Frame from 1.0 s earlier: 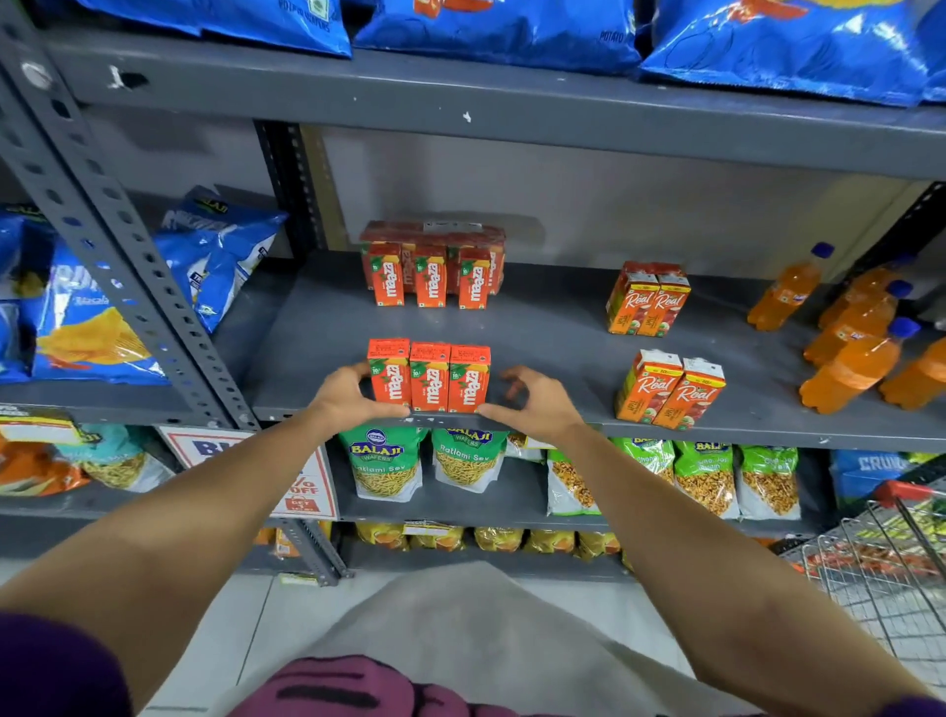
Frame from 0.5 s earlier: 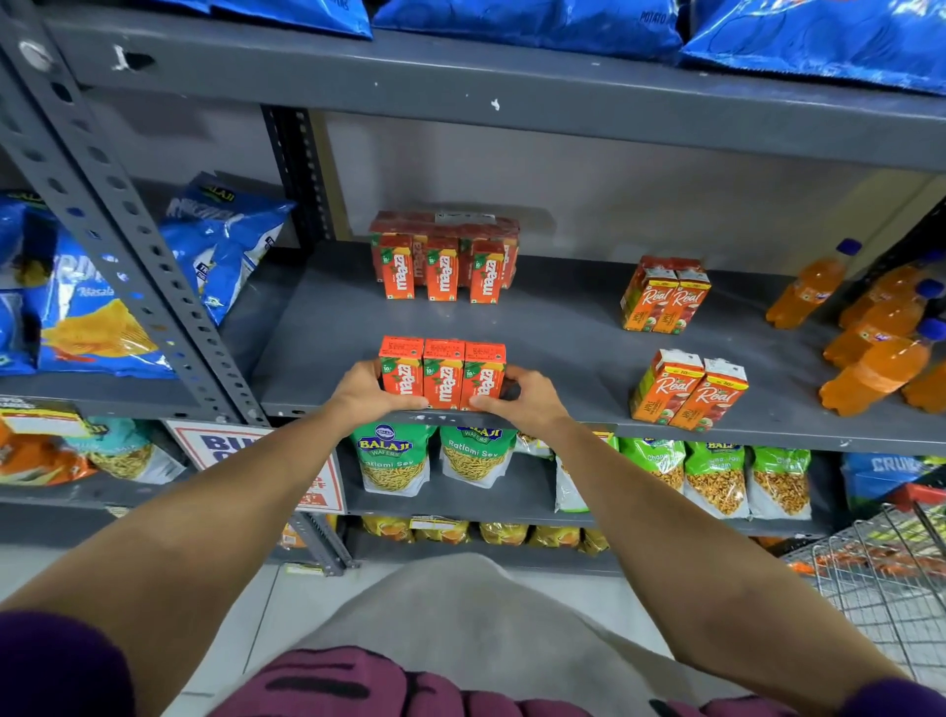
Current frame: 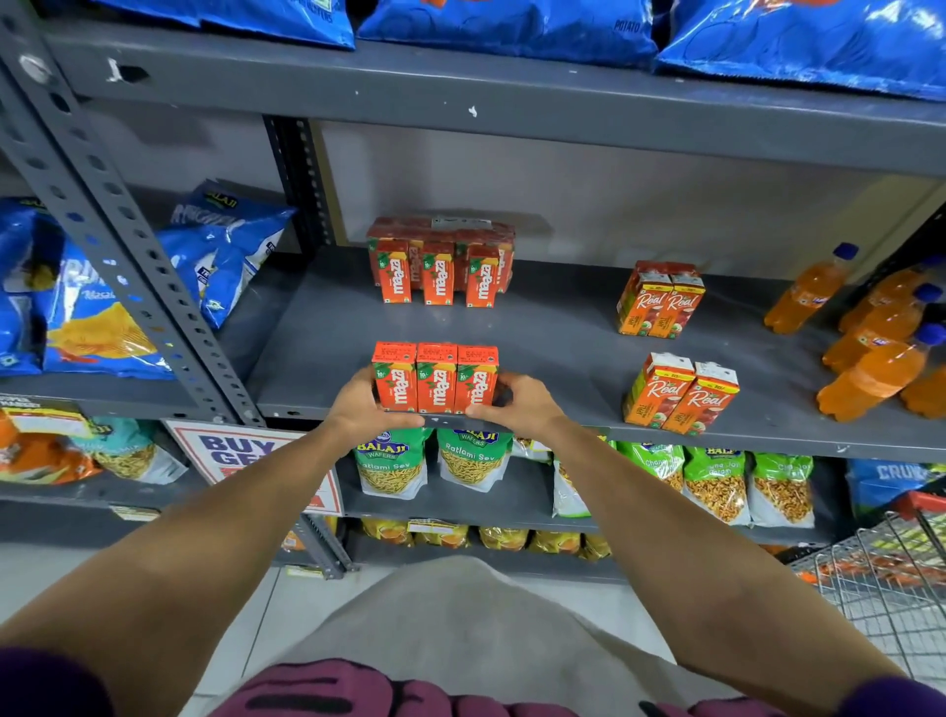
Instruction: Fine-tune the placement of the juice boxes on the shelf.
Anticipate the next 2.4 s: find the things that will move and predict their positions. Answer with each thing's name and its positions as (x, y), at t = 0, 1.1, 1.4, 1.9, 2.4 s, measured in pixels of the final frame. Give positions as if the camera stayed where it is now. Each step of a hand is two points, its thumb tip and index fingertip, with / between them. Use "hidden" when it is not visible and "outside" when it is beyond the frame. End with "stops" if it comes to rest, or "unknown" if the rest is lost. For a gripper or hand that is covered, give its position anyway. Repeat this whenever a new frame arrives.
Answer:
left hand: (422, 419)/(396, 388) (647, 431)/(628, 403) (648, 424)/(631, 407) (650, 425)/(632, 408) (612, 416)/(595, 390)
right hand: (468, 408)/(481, 392) (699, 440)/(731, 438) (695, 434)/(700, 430) (695, 430)/(695, 428) (710, 439)/(733, 449)

